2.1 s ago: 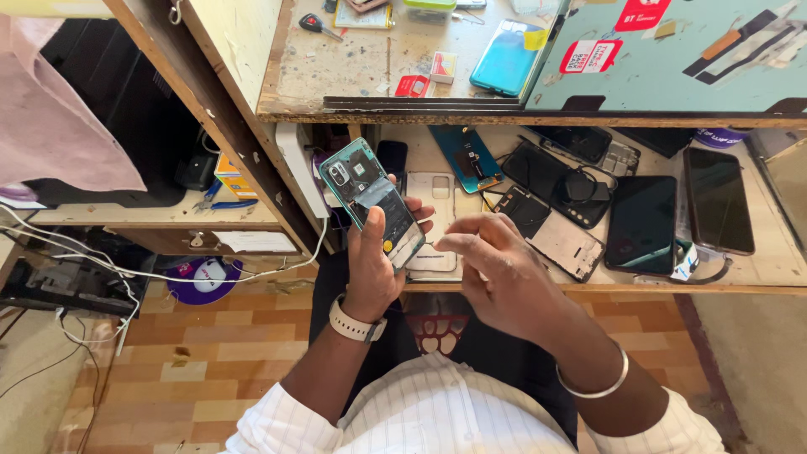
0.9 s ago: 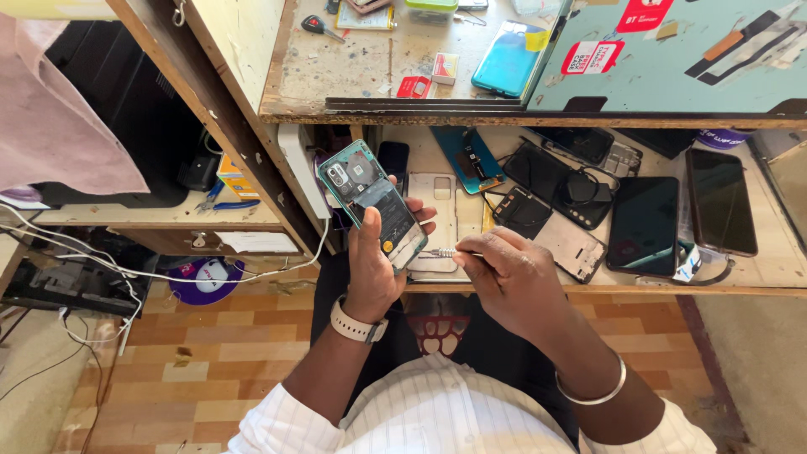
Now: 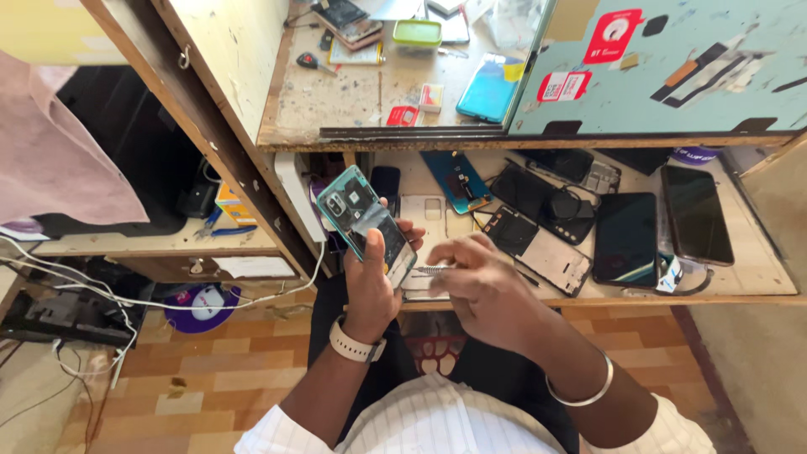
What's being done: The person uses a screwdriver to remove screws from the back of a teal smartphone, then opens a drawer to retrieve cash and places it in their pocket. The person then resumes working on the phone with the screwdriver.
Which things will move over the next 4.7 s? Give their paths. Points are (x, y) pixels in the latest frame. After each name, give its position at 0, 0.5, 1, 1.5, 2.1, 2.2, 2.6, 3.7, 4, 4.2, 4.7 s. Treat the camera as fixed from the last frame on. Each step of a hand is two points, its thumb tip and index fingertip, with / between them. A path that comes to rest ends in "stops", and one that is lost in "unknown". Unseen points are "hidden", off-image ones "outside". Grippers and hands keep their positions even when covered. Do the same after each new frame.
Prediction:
silver screwdriver: (436, 269) (430, 266) (442, 266) (460, 242) (439, 285) (436, 284) (436, 287) (417, 289) (422, 289) (415, 289) (431, 287)
left hand: (371, 234)/(384, 202) (371, 230)/(377, 200) (372, 231)/(378, 199) (351, 226)/(396, 206) (352, 227)/(397, 204) (353, 229)/(395, 203) (350, 233)/(394, 203) (341, 242)/(385, 205) stops
right hand: (438, 288)/(428, 292) (442, 267)/(441, 248) (436, 277)/(445, 238) (465, 247)/(465, 231) (445, 293)/(445, 276) (442, 292)/(441, 275) (444, 294)/(438, 278) (427, 287)/(414, 270) (431, 296)/(419, 279) (431, 290)/(422, 274) (430, 298)/(438, 275)

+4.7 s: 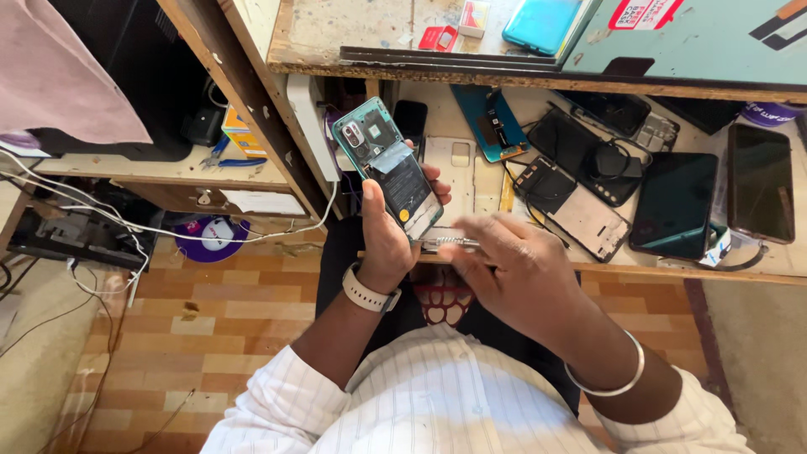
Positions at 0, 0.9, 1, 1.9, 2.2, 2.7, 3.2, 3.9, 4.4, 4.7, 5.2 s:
teal smartphone: (387, 168) (387, 170) (387, 170) (393, 168) (377, 171) (382, 171) (393, 174) (395, 173) (392, 173) (405, 176) (438, 198)
silver screwdriver: (451, 241) (525, 239) (507, 228) (422, 218) (467, 196) (446, 203) (428, 200) (434, 201) (455, 190) (498, 180) (457, 174)
small black camera cover: (353, 134) (349, 135) (349, 136) (367, 145) (333, 137) (344, 144) (366, 155) (371, 154) (355, 140) (375, 132) (429, 140)
left hand: (361, 185)/(408, 146) (356, 181)/(406, 144) (358, 183)/(406, 143) (374, 190)/(422, 171) (344, 173)/(389, 143) (356, 180)/(396, 141) (374, 196)/(422, 173) (378, 193)/(424, 171) (355, 179)/(410, 145) (348, 172)/(435, 150) (386, 185)/(457, 178)
right hand: (449, 252)/(460, 229) (546, 203)/(539, 211) (483, 218)/(475, 212) (423, 247)/(420, 189) (460, 202)/(453, 193) (436, 216)/(441, 175) (434, 212)/(441, 165) (438, 206)/(440, 163) (446, 199)/(451, 174) (470, 183)/(477, 169) (439, 171)/(445, 141)

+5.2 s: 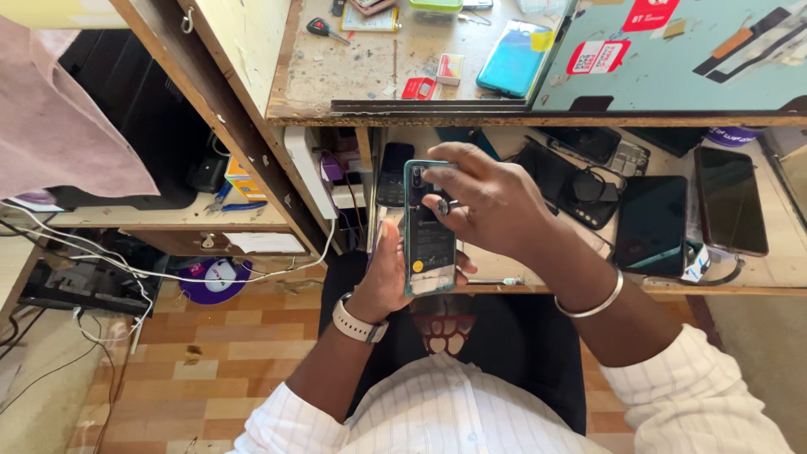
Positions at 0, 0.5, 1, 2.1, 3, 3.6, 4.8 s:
teal smartphone: (430, 230) (432, 232) (432, 233) (395, 217) (425, 232) (417, 238) (430, 241)
silver screwdriver: (445, 207) (444, 206) (439, 226) (457, 194) (502, 171) (500, 184) (508, 223)
small black camera cover: (417, 177) (425, 178) (424, 177) (447, 206) hidden hidden hidden
left hand: (380, 220)/(446, 210) (384, 226)/(452, 211) (392, 227)/(459, 231) (340, 211)/(416, 200) (421, 244)/(450, 214) (403, 237)/(427, 226) (410, 241)/(451, 224)
right hand: (428, 205)/(432, 178) (439, 213)/(440, 186) (439, 215)/(436, 184) (456, 203)/(439, 183) (464, 186)/(465, 177) (462, 202)/(453, 178) (461, 237)/(463, 197)

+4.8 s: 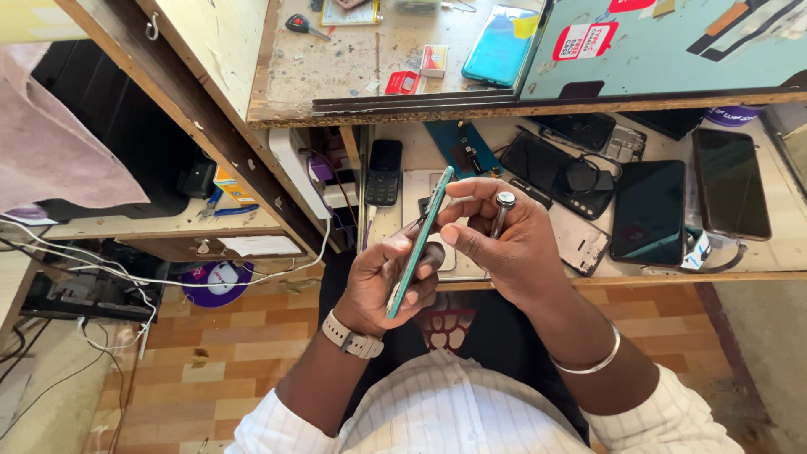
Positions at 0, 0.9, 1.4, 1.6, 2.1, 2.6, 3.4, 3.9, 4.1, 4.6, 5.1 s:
teal smartphone: (421, 240) (405, 229) (401, 248) (402, 253) (401, 255) (410, 244) (399, 223) (374, 226) (379, 231) (401, 258) (401, 255)
silver screwdriver: (499, 218) (495, 231) (482, 269) (480, 280) (473, 286) (466, 243) (457, 195) (453, 198) (451, 204) (500, 275) (491, 286)
left hand: (401, 241)/(442, 221) (436, 249)/(418, 216) (426, 243)/(415, 230) (429, 251)/(414, 233) (424, 248)/(411, 233) (417, 249)/(399, 225) (386, 223)/(385, 220) (364, 223)/(357, 220) (388, 241)/(359, 222) (430, 255)/(417, 238) (420, 252)/(412, 236)
right hand: (451, 235)/(452, 194) (445, 238)/(458, 231) (436, 248)/(446, 241) (439, 257)/(447, 249) (440, 258)/(445, 248) (451, 253)/(452, 246) (434, 223)/(422, 217) (446, 222)/(437, 223) (440, 212)/(442, 206) (439, 266)/(452, 250) (435, 263)/(447, 249)

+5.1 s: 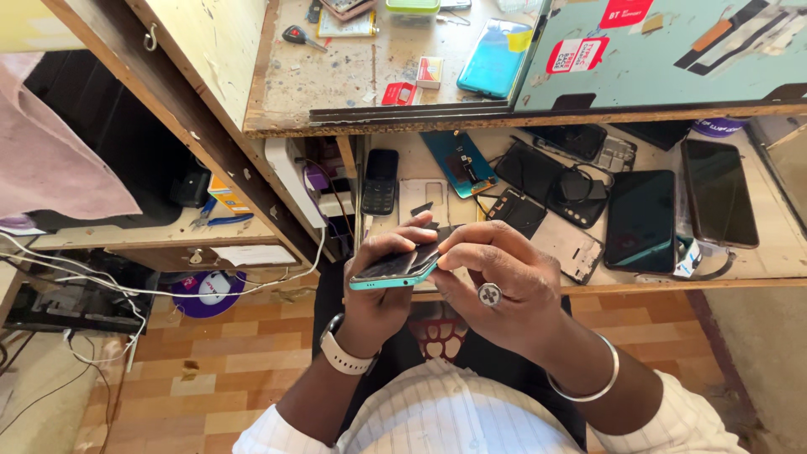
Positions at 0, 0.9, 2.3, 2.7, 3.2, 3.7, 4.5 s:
teal smartphone: (398, 265) (389, 235) (397, 241) (407, 221) (441, 214) stops
silver screwdriver: (489, 295) (446, 263) (474, 231) (467, 231) (518, 223) (533, 219) (585, 254)
wooden cash drawer: (199, 257) (199, 257) (199, 257) (199, 257) (199, 257) (205, 259) (188, 338)
left hand: (417, 261)/(410, 246) (424, 253)/(421, 239) (419, 255)/(417, 238) (419, 232)/(418, 207) (266, 257)/(246, 258) (241, 271)/(227, 248) (253, 360)/(220, 345)
right hand: (433, 273)/(446, 259) (423, 247)/(449, 248) (448, 249)/(457, 236) (449, 250)/(452, 230) (487, 222)/(486, 220) (503, 228)/(508, 216) (566, 218)/(555, 212)

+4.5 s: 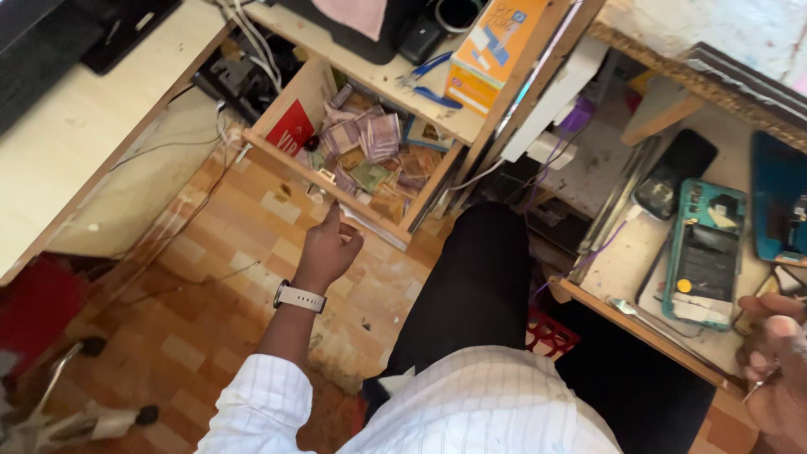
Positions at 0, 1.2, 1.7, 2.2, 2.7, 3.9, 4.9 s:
silver screwdriver: (772, 372) (773, 382) (792, 364) (772, 379) (779, 382) hidden (767, 391)
wooden cash drawer: (328, 180) (306, 223) stops
folded purple banknotes: (380, 134) (321, 130) (316, 150) stops
folded orange banknotes: (417, 166) (417, 166) (417, 166) (417, 166) hidden (333, 163) hidden
left hand: (362, 232)/(340, 199) (314, 109)/(304, 95) (401, 161)/(376, 149) (340, 129)/(346, 132) (398, 217)/(395, 197) (333, 157)/(332, 130) (332, 164)/(308, 157)
right hand: (784, 325)/(771, 307) (777, 337)/(770, 315) outside/(792, 321) (784, 326)/(768, 306) outside/(795, 315) (763, 348)/(758, 318) (774, 349)/(760, 307)

